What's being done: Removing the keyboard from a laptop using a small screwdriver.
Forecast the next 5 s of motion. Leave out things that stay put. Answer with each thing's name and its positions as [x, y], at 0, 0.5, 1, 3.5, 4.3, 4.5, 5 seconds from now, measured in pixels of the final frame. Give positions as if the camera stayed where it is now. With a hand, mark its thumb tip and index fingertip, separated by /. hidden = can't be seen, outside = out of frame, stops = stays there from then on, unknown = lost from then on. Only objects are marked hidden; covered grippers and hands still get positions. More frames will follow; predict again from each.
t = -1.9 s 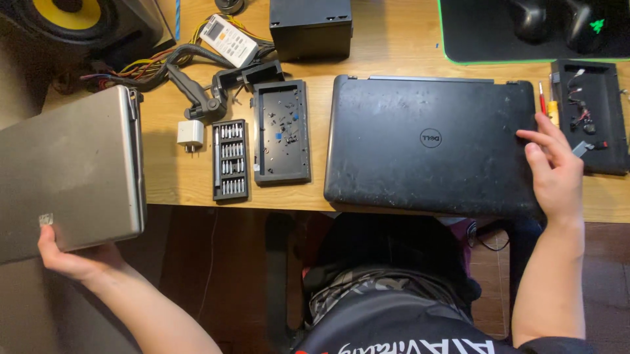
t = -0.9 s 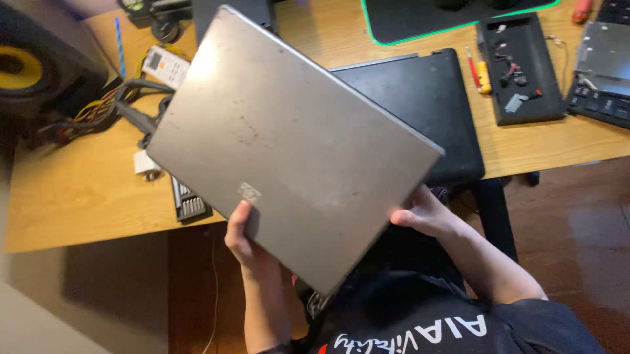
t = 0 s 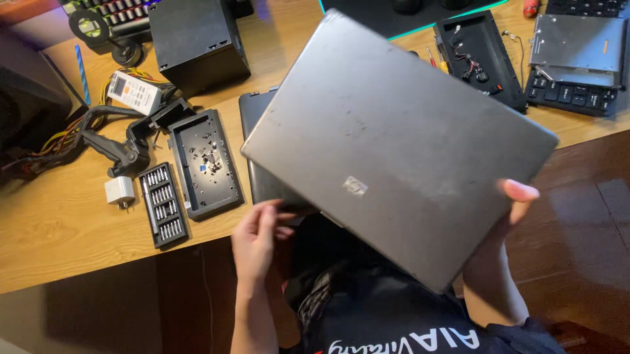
silver HP laptop: [399, 149] [447, 124] [434, 120] [374, 112] [404, 128] [402, 129] [391, 130]
black Dell laptop: [264, 148] [303, 154] [294, 158] [94, 227] [55, 227] [66, 217] [66, 217]
left hand: [269, 207]/[281, 202] [270, 185]/[252, 190] [262, 200]/[253, 188] outside/[4, 311] [9, 288]/outside [77, 244]/[35, 243] [331, 201]/[338, 175]
right hand: [494, 174]/[454, 147] [522, 133]/[473, 112] [508, 164]/[473, 147] [457, 110]/[418, 110] [476, 166]/[448, 148] [461, 188]/[439, 167] [478, 157]/[452, 133]

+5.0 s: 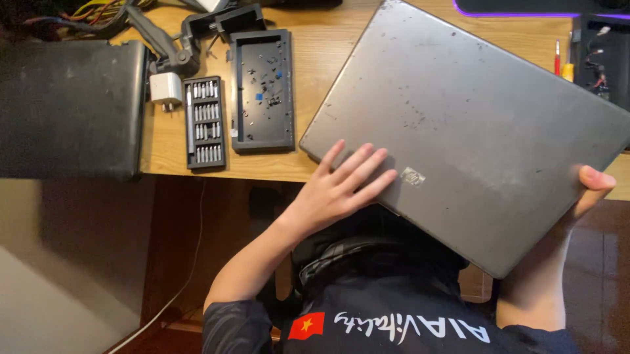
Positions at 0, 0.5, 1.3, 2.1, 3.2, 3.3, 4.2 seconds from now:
silver HP laptop: [465, 133] [433, 145] [416, 105] [422, 112] stops
left hand: [372, 194]/[393, 170] [393, 209]/[424, 191] [398, 188]/[426, 165] [350, 197]/[351, 156] [340, 198]/[330, 155] [342, 197]/[331, 155] [341, 195]/[329, 166]
right hand: [553, 194]/[525, 154] [559, 126]/[532, 92] [507, 53]/[532, 56] [494, 157]/[513, 119] [459, 202]/[474, 153] [446, 202]/[454, 154] [450, 201]/[452, 163]

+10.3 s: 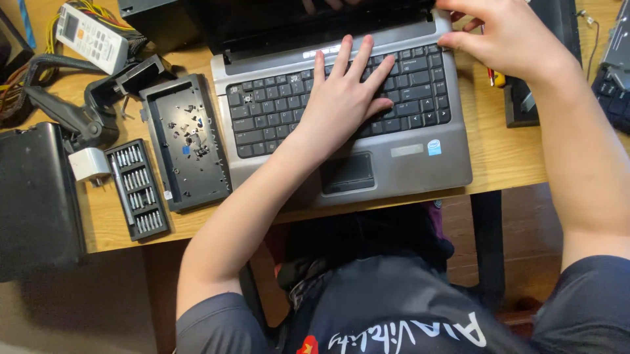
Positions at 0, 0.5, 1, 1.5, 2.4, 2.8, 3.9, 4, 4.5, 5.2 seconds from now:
small red screwdriver: [490, 75] [490, 75] [501, 91] [489, 64] [456, 88] [499, 80] [445, 86] [433, 95] [436, 97] [401, 93]
left hand: [391, 105]/[391, 56] [392, 102]/[376, 47] [350, 77]/[361, 60] [336, 78]/[354, 57] [353, 72]/[351, 58] [354, 68]/[352, 53] [353, 69]/[350, 49] stops

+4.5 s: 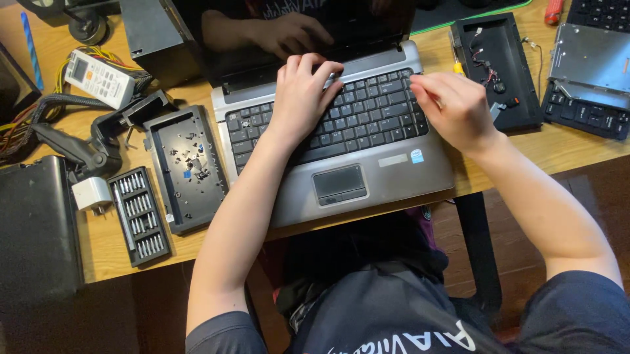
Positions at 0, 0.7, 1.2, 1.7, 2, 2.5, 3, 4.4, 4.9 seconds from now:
small red screwdriver: [413, 81] [388, 80] [349, 95] [335, 98] [335, 97] [323, 105] [341, 91] [240, 122] [230, 118]
left hand: [341, 84]/[337, 67] [342, 85]/[339, 67] [341, 85]/[337, 68] [342, 84]/[337, 68] [342, 83]/[336, 67] [336, 151]/[322, 117] [331, 155]/[317, 122] [329, 154]/[310, 124] [328, 152]/[311, 126]
right hand: [413, 87]/[415, 79] [391, 87]/[392, 77] [360, 103]/[357, 94] [349, 100]/[351, 93] [350, 102]/[349, 95] [340, 102]/[339, 95] [340, 94]/[340, 91] [275, 120]/[266, 113] [268, 106]/[265, 103]

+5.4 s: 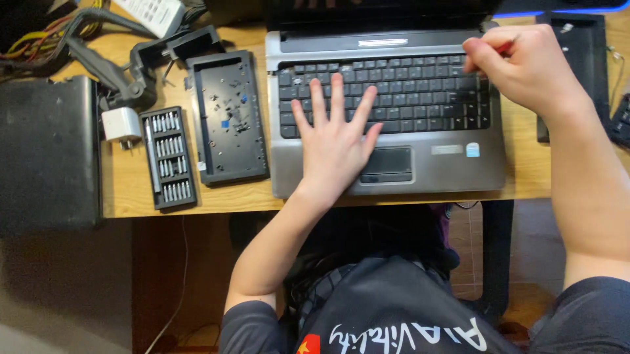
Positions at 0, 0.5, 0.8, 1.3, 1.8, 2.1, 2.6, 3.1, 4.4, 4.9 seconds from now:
small red screwdriver: [484, 51] [463, 82] [465, 87] [554, 42] [532, 44] [511, 38] [519, 31] [502, 47] [499, 45] [508, 49]
left hand: [378, 127]/[371, 89] [326, 98]/[314, 60] [322, 95]/[310, 65] [375, 116]/[375, 86] [430, 159]/[438, 125] [430, 161]/[438, 125] [430, 163]/[439, 121] [394, 134]/[394, 92] [331, 79]/[319, 53] [327, 74]/[318, 56]
right hand: [467, 47]/[472, 64] [462, 68]/[465, 51] [458, 72]/[461, 58] [549, 36]/[532, 46] [521, 37]/[515, 46] [527, 12]/[508, 33] [527, 9]/[511, 40] [493, 36]/[474, 61] [482, 47]/[489, 44] [481, 54]/[478, 44]

